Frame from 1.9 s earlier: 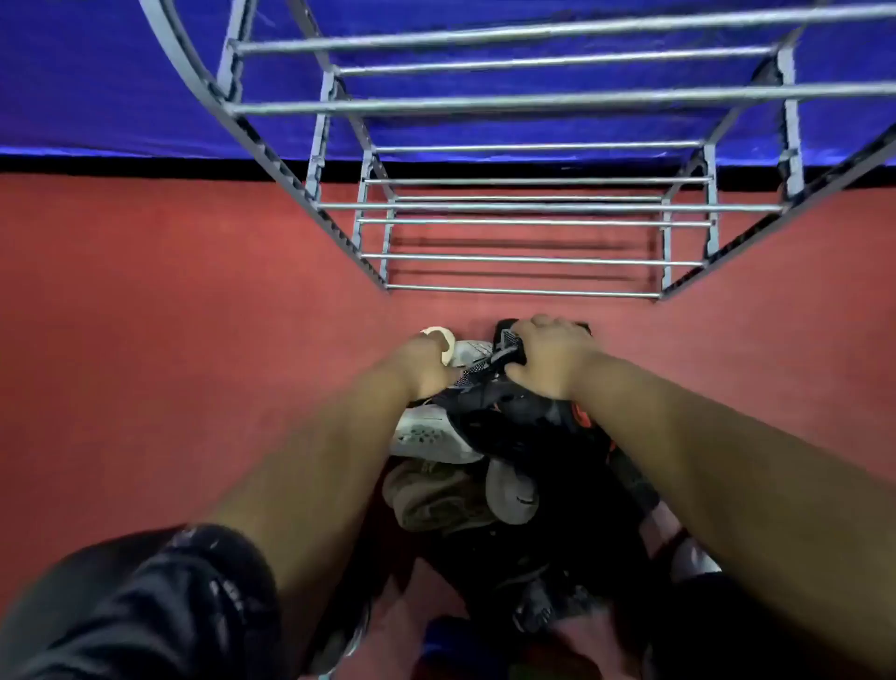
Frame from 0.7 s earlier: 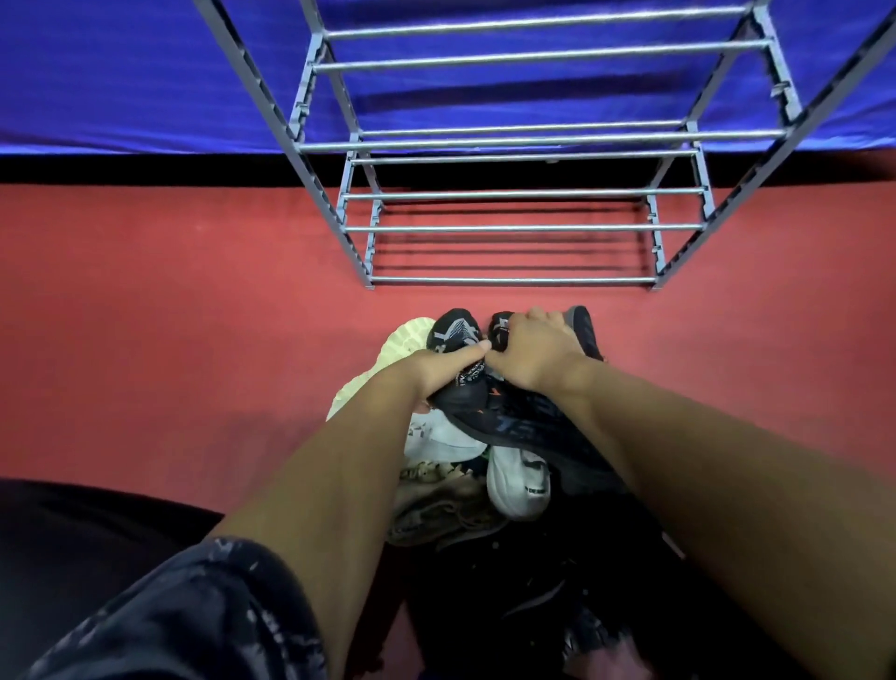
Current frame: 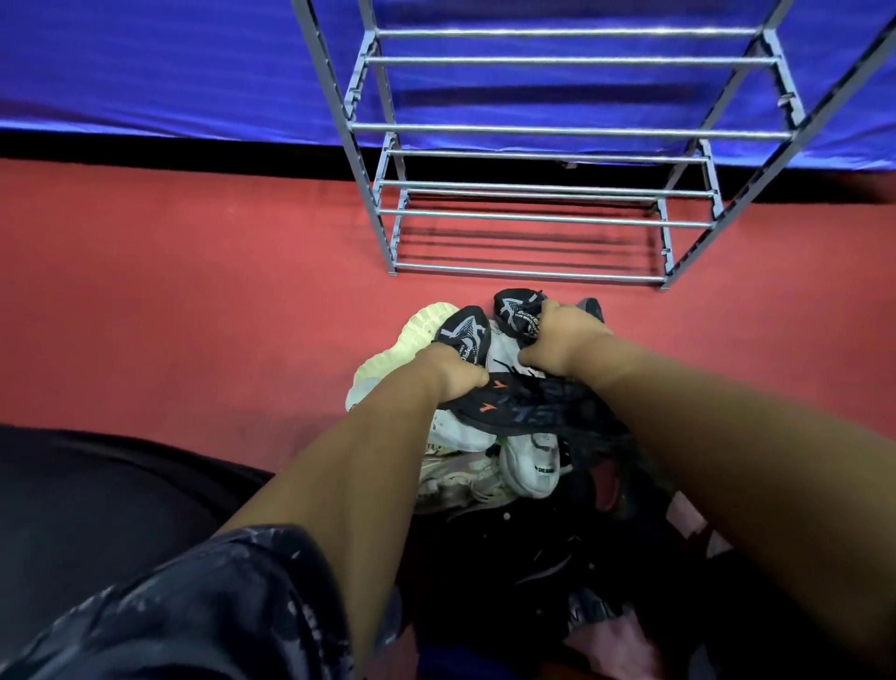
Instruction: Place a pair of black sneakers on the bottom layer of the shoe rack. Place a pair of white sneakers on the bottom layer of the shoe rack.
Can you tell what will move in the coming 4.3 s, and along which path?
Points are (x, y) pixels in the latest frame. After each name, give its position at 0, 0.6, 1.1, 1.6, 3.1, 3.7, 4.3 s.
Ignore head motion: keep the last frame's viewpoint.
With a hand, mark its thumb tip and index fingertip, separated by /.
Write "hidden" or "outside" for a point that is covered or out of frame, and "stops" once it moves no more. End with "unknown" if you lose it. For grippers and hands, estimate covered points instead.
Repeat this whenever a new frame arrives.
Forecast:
black sneaker with white pattern: (461, 344) (442, 362) (427, 297) (432, 219) (426, 217) (422, 229) (422, 229)
black sneaker with white pattern: (521, 317) (502, 348) (500, 274) (483, 226) (466, 221) (467, 232) (467, 232)
white chunky sneaker: (528, 456) (528, 456) (528, 456) (528, 456) (528, 456) (528, 456) (526, 368)
left hand: (483, 382)/(470, 382) (479, 401)/(449, 393) (442, 331)/(431, 333) (447, 256)/(415, 239) (427, 265)/(409, 248) (431, 316)/(407, 314) (521, 351)/(511, 352)
right hand: (522, 357)/(548, 324) (492, 388)/(525, 380) (507, 312)/(518, 302) (478, 260)/(497, 251) (452, 267)/(475, 240) (508, 311)/(508, 320) (515, 319)/(521, 315)

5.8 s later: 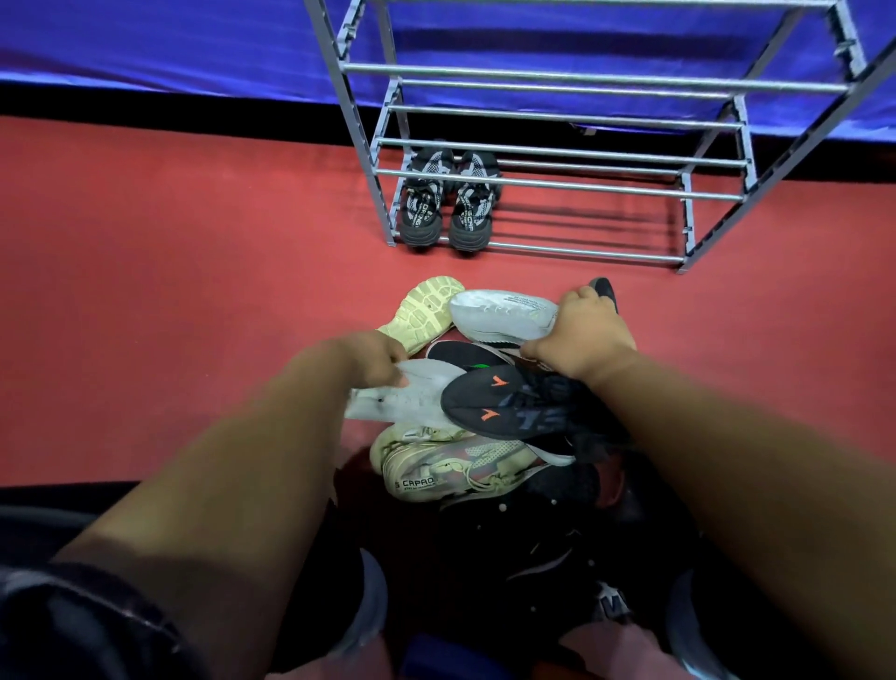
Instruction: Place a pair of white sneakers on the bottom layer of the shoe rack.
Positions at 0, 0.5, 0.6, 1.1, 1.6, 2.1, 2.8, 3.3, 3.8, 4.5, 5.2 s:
white chunky sneaker: (409, 394) (416, 334) (417, 331) (409, 312) (421, 313) (430, 307) (437, 289) (527, 253) (572, 199) (585, 199) (597, 195)
white chunky sneaker: (560, 362) (534, 303) (533, 306) (501, 333) (518, 300) (527, 296) (536, 306) (634, 256) (643, 197) (651, 199) (654, 198)
left hand: (404, 383)/(403, 373) (402, 308)/(392, 328) (394, 306)/(387, 325) (383, 294)/(380, 310) (394, 312)/(396, 302) (455, 329)/(405, 305) (453, 317)/(406, 302) (538, 274)/(504, 270) (583, 223)/(549, 221) (593, 249)/(566, 222) (604, 243)/(590, 229)
right hand: (519, 347)/(563, 312) (530, 333)/(575, 318) (527, 339)/(575, 321) (510, 362)/(543, 345) (527, 338)/(568, 309) (530, 334)/(573, 307) (548, 330)/(576, 328) (632, 279)/(648, 294) (641, 223)/(662, 232) (644, 231)/(667, 242) (640, 241)/(677, 225)

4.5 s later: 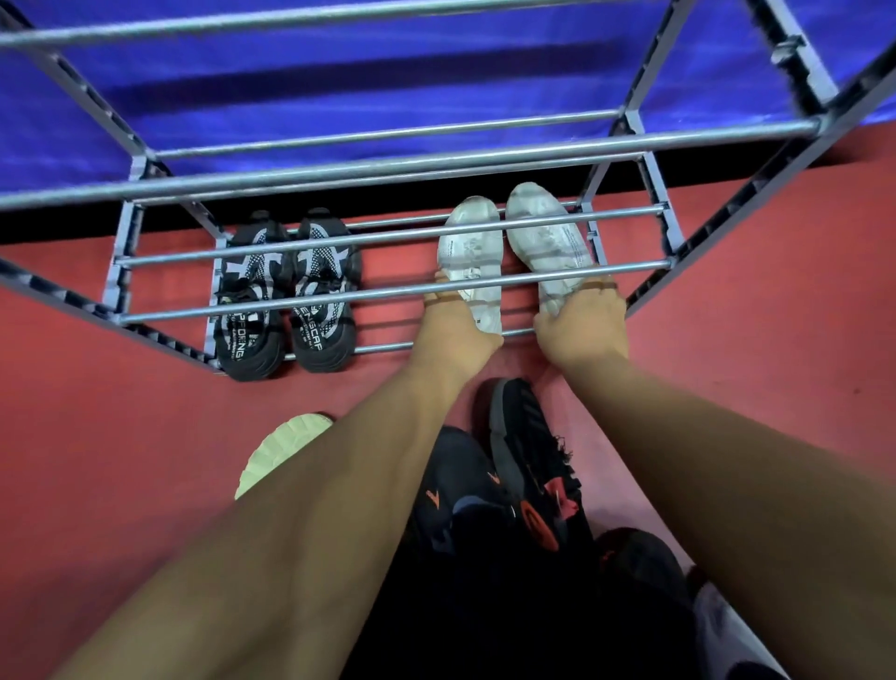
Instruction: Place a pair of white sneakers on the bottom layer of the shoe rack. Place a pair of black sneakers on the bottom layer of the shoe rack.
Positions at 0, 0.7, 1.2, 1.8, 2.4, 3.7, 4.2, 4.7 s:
black sneaker with orange marks: (469, 512) (469, 512) (469, 512) (469, 512) (461, 497) (541, 433) (518, 437) (517, 435)
black sneaker with orange marks: hidden hidden (420, 586) (419, 633) (393, 637) (461, 562) (367, 522) (371, 502)
left hand: (494, 336)/(453, 299) (505, 330)/(483, 310) (455, 429)/(457, 423) (395, 520)/(412, 513) (270, 602)/(315, 592) (462, 600)/(423, 609) (340, 553)/(322, 537) (390, 602)/(342, 551)
right hand: (553, 303)/(583, 305) (551, 314)/(591, 283) (549, 408)/(569, 373) (504, 518)/(522, 501) (445, 636)/(451, 573) (541, 571)/(585, 561) (509, 561)/(555, 509) (517, 613)/(579, 492)

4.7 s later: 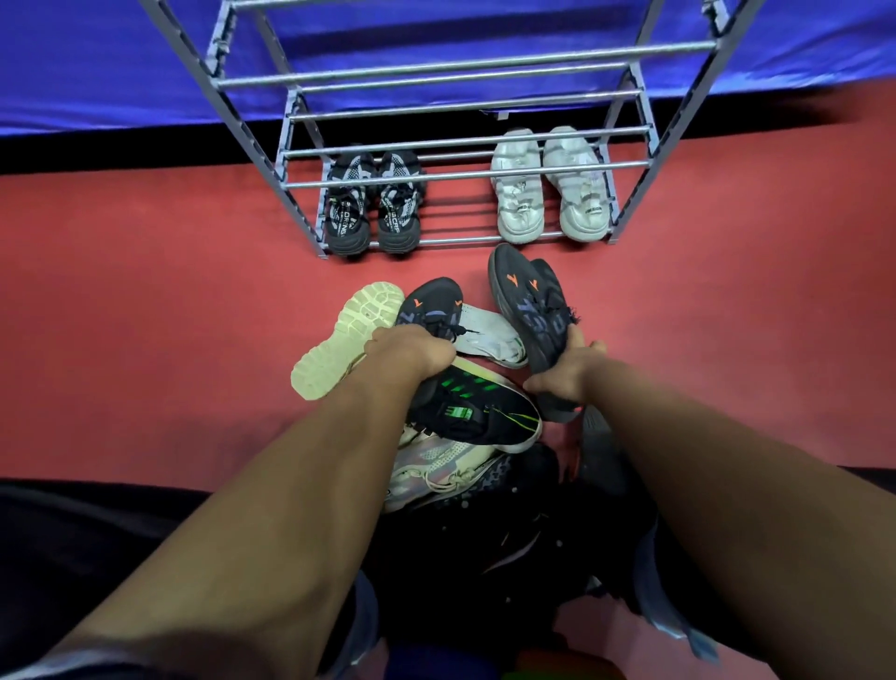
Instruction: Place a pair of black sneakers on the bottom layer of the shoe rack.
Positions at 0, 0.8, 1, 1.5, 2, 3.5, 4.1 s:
black sneaker with orange marks: (535, 322) (520, 284) (483, 236) (420, 156) (397, 106) (375, 126) (374, 131)
black sneaker with orange marks: (428, 329) (399, 290) (364, 231) (299, 160) (316, 114) (312, 120) (309, 132)
black and green sneaker: (473, 407) (473, 407) (473, 407) (473, 407) (473, 407) (473, 407) (457, 397)
left hand: (443, 356)/(410, 345) (414, 337)/(377, 324) (366, 283)/(340, 290) (314, 209)/(281, 222) (328, 157)/(284, 144) (307, 168)/(282, 152) (418, 358)/(396, 368)
right hand: (523, 384)/(574, 325) (512, 329)/(544, 315) (483, 298)/(521, 271) (419, 194)/(457, 184) (376, 136)/(422, 128) (377, 190)/(386, 148) (465, 333)/(467, 336)

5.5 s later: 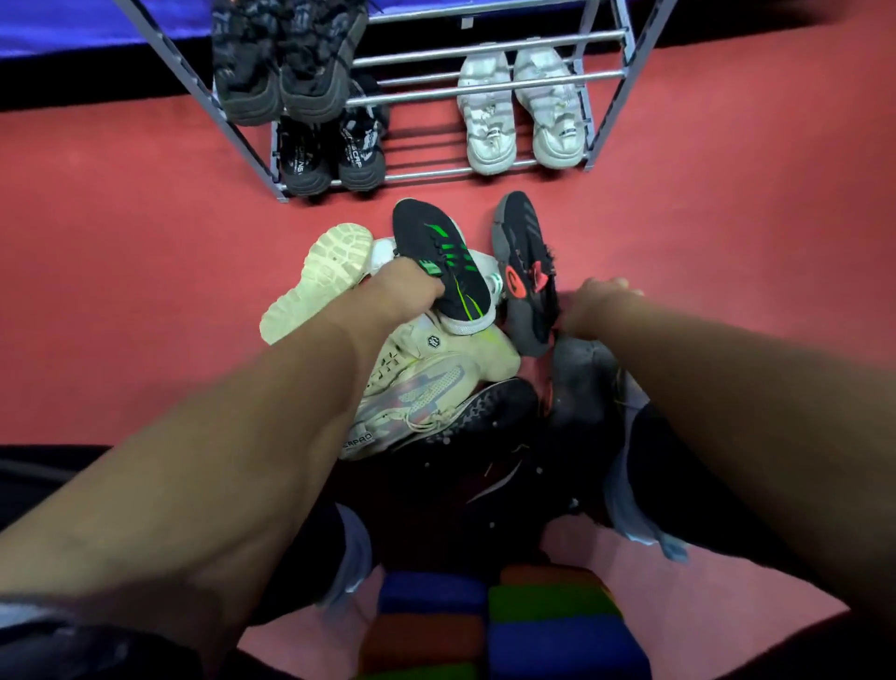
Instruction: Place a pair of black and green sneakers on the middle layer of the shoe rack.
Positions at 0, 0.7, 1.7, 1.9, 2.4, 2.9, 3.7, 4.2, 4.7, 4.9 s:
black and green sneaker: (483, 498) (483, 498) (483, 498) (483, 498) (483, 498) (483, 498) (483, 498) (483, 498) (507, 507) (513, 504)
white knit sneaker: hidden (483, 404) (387, 345) (347, 306) (335, 304) stops
black sneaker with red accents: (585, 400) (582, 383) (519, 344) (518, 344) (563, 366) stops
left hand: (439, 292)/(429, 302) (478, 433)/(462, 410) (442, 334)/(399, 306) (397, 304)/(374, 262) (352, 336)/(343, 339) (419, 380)/(405, 363) (385, 326)/(370, 282) (396, 332)/(397, 302) (495, 509)/(477, 484) (485, 514)/(478, 492)
right hand: (563, 321)/(585, 295) (560, 369)/(598, 305) (523, 248)/(514, 277) (516, 246)/(516, 275) (453, 297)/(460, 276) (449, 338)/(468, 261) (506, 292)/(511, 277) (503, 347)/(508, 342) (505, 399)/(520, 399) (505, 397)/(523, 395)

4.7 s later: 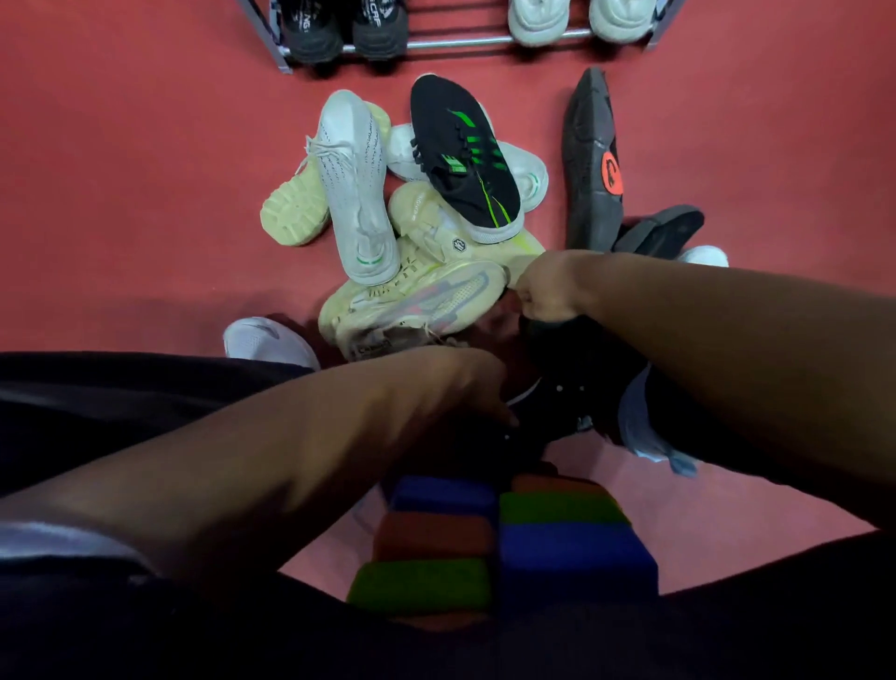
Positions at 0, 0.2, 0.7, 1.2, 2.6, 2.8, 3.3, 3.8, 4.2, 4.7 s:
black and green sneaker: (466, 157) (466, 157) (466, 157) (466, 157) (458, 145) (456, 145) (498, 109) outside outside outside
black and green sneaker: (532, 418) (534, 416) (527, 410) (535, 355) (373, 129) (371, 125) (357, 106) outside outside outside
left hand: (512, 421)/(494, 397) (500, 426)/(493, 405) (496, 415)/(483, 401) (494, 357)/(495, 339) (414, 224)/(336, 189) (411, 228)/(332, 184) (410, 179)/(370, 169) outside outside outside
right hand: (533, 311)/(548, 313) (533, 309)/(552, 309) (545, 288)/(564, 295) (530, 286)/(548, 297) (446, 228)/(496, 155) (454, 222)/(498, 149) (490, 128)/(538, 120) outside outside outside

